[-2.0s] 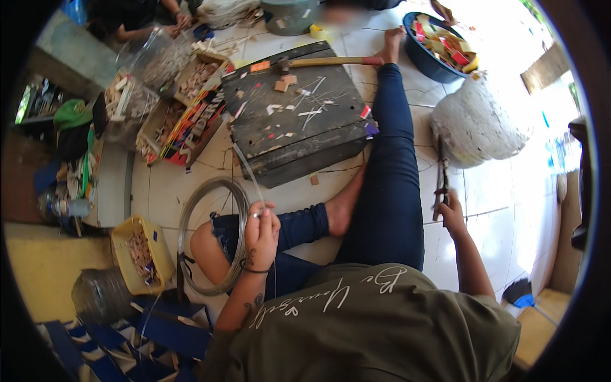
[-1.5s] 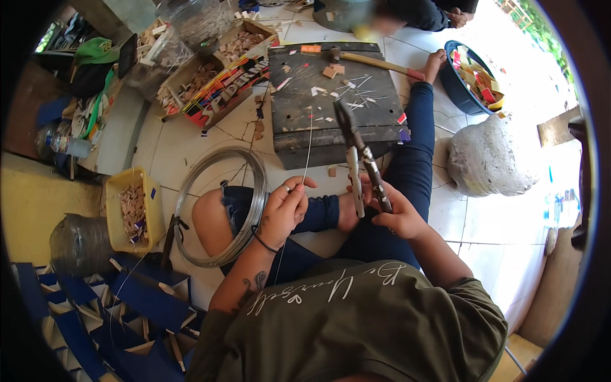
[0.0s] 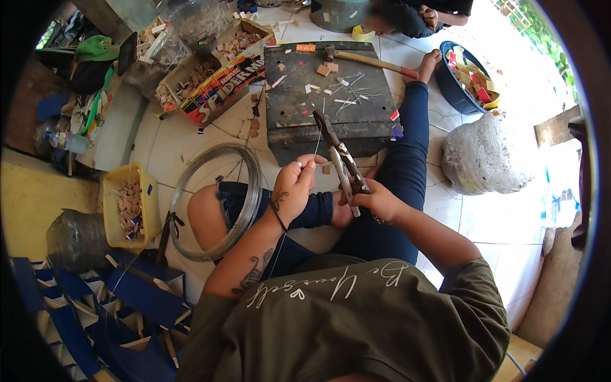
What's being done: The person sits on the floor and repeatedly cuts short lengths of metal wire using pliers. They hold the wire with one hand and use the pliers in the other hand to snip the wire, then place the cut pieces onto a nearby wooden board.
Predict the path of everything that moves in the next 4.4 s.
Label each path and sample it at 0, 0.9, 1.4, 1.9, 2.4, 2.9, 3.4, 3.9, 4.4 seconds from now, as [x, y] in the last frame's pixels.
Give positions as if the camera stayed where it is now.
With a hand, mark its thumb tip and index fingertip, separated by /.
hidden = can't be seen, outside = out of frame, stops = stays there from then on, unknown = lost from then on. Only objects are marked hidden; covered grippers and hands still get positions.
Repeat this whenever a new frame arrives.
long-handled metal pliers: [339, 158] [347, 153] [343, 161] [343, 162] [352, 164] stops
long strand of metal wire: [313, 160] [312, 175] [313, 166] [314, 163] [322, 155] [334, 145] [328, 154] [320, 163] [324, 160]
left hand: [313, 163]/[325, 162] [310, 178]/[314, 183] [312, 167]/[318, 173] [314, 166]/[318, 170] [328, 161]/[328, 162] [331, 153]/[333, 153] [328, 161]/[328, 162] [318, 168]/[323, 170] [321, 164]/[324, 168]
right hand: [350, 202]/[342, 196] [364, 198]/[353, 185] [370, 208]/[349, 178] [368, 206]/[347, 185] [375, 194]/[356, 183] [380, 192]/[356, 174] [377, 198]/[354, 180] [373, 209]/[354, 183] [374, 206]/[356, 193]

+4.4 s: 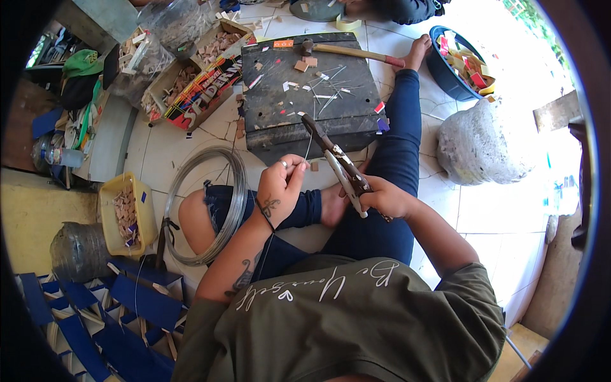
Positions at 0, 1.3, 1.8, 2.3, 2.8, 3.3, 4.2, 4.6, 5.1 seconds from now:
long-handled metal pliers: [336, 159] [337, 145] [404, 181] [384, 226] [384, 226] [384, 226] [382, 169] [333, 153] [327, 154]
long strand of metal wire: [305, 159] [298, 174] [254, 166] [249, 162] [253, 166] [262, 171] [277, 161] [292, 159] [298, 158]
short cut piece of wire: hidden [379, 158] hidden hidden hidden [326, 105] stops
left hand: [302, 164]/[307, 167] [296, 177]/[301, 181] [254, 168]/[265, 169] [248, 165]/[259, 164] [253, 169]/[262, 168] [261, 173]/[271, 172] [276, 164]/[288, 166] [289, 165]/[300, 167] [297, 165]/[303, 164]
right hand: [362, 204]/[343, 191] [352, 191]/[341, 177] [418, 217]/[422, 180] [382, 181]/[374, 170] [356, 177]/[357, 175] [335, 95]/[338, 93] [395, 234]/[383, 214] [364, 211]/[339, 176] [352, 202]/[336, 178]

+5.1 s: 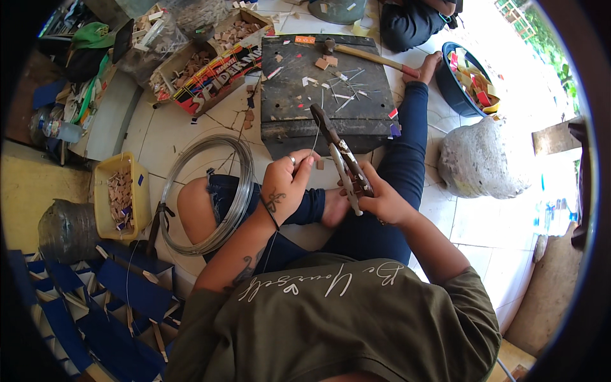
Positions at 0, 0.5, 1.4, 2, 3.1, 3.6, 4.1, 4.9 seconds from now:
long-handled metal pliers: [339, 153] [341, 149] [353, 147] [350, 138] [344, 154] stops
long strand of metal wire: [312, 154] [316, 146] [314, 174] [315, 171] [317, 155] [312, 177] [310, 176] [308, 157]
left hand: [310, 160]/[316, 160] [314, 153]/[320, 155] [312, 178]/[318, 185] [312, 175]/[317, 181] [315, 160]/[319, 168] [309, 177]/[319, 181] [309, 181]/[316, 182] [307, 162]/[315, 163]
right hand: [360, 202]/[346, 178] [355, 198]/[338, 181] [363, 185]/[359, 177] [367, 177]/[369, 165] [365, 199]/[347, 182] [362, 194]/[351, 186] [356, 187]/[349, 179] [368, 197]/[348, 174]

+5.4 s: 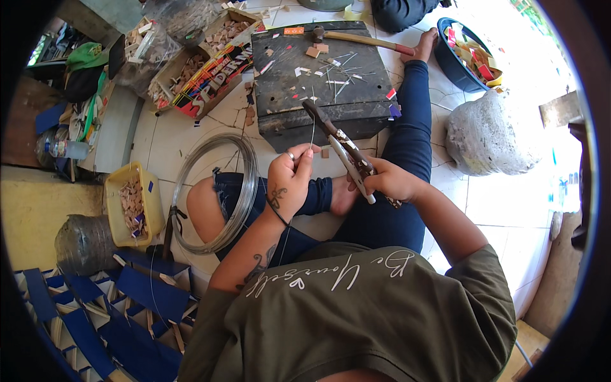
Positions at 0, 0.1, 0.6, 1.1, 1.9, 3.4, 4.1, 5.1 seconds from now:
long-handled metal pliers: [341, 145] [338, 148] [343, 137] [343, 139] [349, 139] [353, 120] [342, 141] [346, 131]
long strand of metal wire: [311, 146] [311, 149] [309, 164] [312, 161] [309, 144] stops
left hand: [310, 153]/[318, 152] [310, 153]/[318, 152] [310, 166]/[320, 172] [312, 165]/[320, 173] [310, 147]/[320, 157] [310, 150]/[317, 154] [311, 146]/[318, 150] [314, 147]/[323, 155]
right hand: [367, 188]/[348, 173] [364, 189]/[348, 181] [361, 180]/[350, 171] [357, 175]/[351, 167] [379, 182]/[351, 149] [371, 164]/[352, 140] [372, 186]/[347, 166] [363, 169]/[355, 157]

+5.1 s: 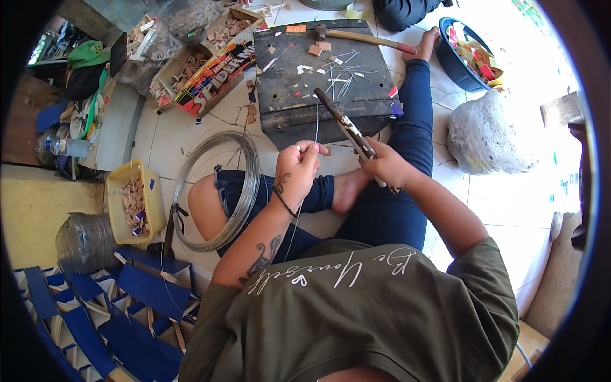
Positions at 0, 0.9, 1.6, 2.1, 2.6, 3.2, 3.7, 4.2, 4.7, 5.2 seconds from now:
long-handled metal pliers: [348, 129] [341, 141] [345, 129] [347, 125] [352, 140] [343, 142] [342, 132] [354, 127] [371, 146] [341, 205]
long strand of metal wire: [315, 142] [312, 124] [316, 141] [314, 132] [313, 124] [317, 124] [316, 117] [323, 146] [291, 138] [261, 143]
left hand: [317, 144]/[325, 152] [314, 126]/[320, 135] [315, 144]/[323, 152] unknown
right hand: [365, 166]/[357, 155] [369, 183]/[348, 166] [364, 167]/[357, 159] [366, 160]/[365, 147] [384, 183]/[356, 151] [371, 182]/[350, 165] [367, 174]/[355, 165] [367, 162]/[362, 155] [392, 186]/[377, 165] [377, 207]/[375, 186]

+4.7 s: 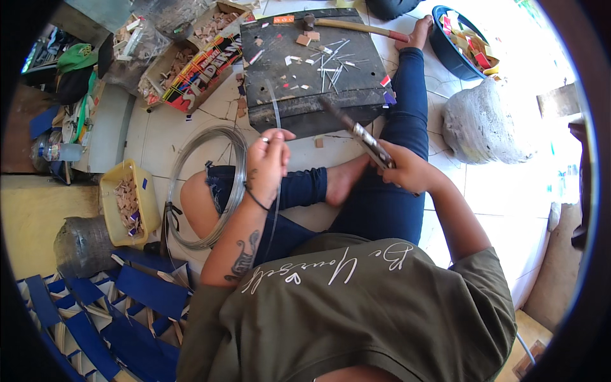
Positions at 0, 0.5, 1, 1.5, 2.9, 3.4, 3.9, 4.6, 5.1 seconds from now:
long-handled metal pliers: [363, 137] [336, 198] stops
long strand of metal wire: [280, 131] [250, 138] [258, 142] [258, 142] [258, 143] [259, 142] [259, 142] [256, 146] [251, 156]
left hand: [279, 133]/[292, 138] [249, 139]/[262, 142] [258, 143]/[269, 145] [257, 143]/[269, 144] [257, 143]/[270, 144] [257, 143]/[270, 145] [258, 143]/[270, 145] [254, 147]/[266, 148] [253, 155]/[259, 148]
right hand: [386, 177]/[370, 157] [371, 199]/[369, 177] [346, 156]/[343, 151] [337, 106]/[339, 99] [350, 101]/[346, 92] [350, 101]/[349, 92] [343, 104]/[340, 93] [372, 94]/[367, 77] [354, 108]/[351, 90]

